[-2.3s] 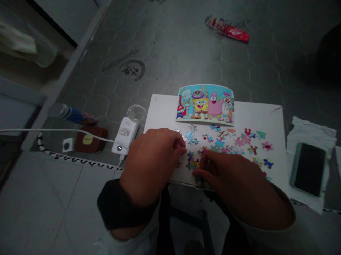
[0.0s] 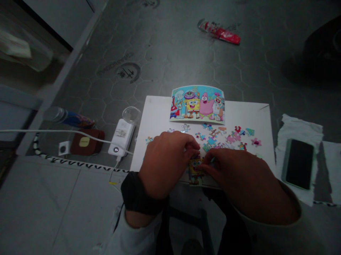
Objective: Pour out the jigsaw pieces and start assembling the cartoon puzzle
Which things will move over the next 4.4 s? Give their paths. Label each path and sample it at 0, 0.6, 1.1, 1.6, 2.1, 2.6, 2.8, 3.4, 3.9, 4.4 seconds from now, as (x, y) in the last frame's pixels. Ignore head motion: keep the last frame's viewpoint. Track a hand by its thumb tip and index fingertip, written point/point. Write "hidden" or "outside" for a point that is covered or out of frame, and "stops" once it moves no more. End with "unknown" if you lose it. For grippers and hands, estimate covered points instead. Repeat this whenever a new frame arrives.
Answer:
left hand: (194, 149)/(196, 150) (193, 155)/(195, 149) (195, 143)/(188, 139) (195, 149)/(190, 144) (192, 151)/(188, 145) (185, 152)/(181, 145) (178, 156)/(175, 148) (179, 159)/(175, 152) stops
right hand: (203, 165)/(209, 168) (202, 165)/(208, 168) (204, 165)/(210, 169) (203, 165)/(209, 169) (202, 166)/(210, 170) (210, 160)/(215, 163) (218, 157)/(223, 157) (213, 161)/(219, 161) (204, 167)/(211, 169) (206, 170)/(212, 171)

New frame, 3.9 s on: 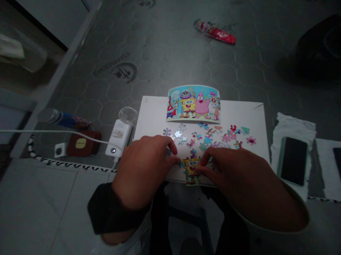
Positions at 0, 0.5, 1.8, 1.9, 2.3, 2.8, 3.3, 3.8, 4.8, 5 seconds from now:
left hand: (174, 158)/(171, 154) (176, 158)/(172, 153) (179, 151)/(170, 151) (179, 151)/(169, 151) (179, 150)/(169, 151) (178, 149)/(168, 150) (178, 149)/(168, 150) (176, 145)/(167, 147) (148, 136)/(150, 135) (148, 136)/(147, 136)
right hand: (201, 166)/(207, 168) (202, 169)/(209, 170) (218, 170)/(223, 170) (218, 170)/(223, 169) (210, 176)/(218, 177) (200, 178)/(206, 185) (199, 173)/(208, 177) (205, 166)/(220, 171) (232, 156)/(246, 164) (227, 158)/(241, 164)

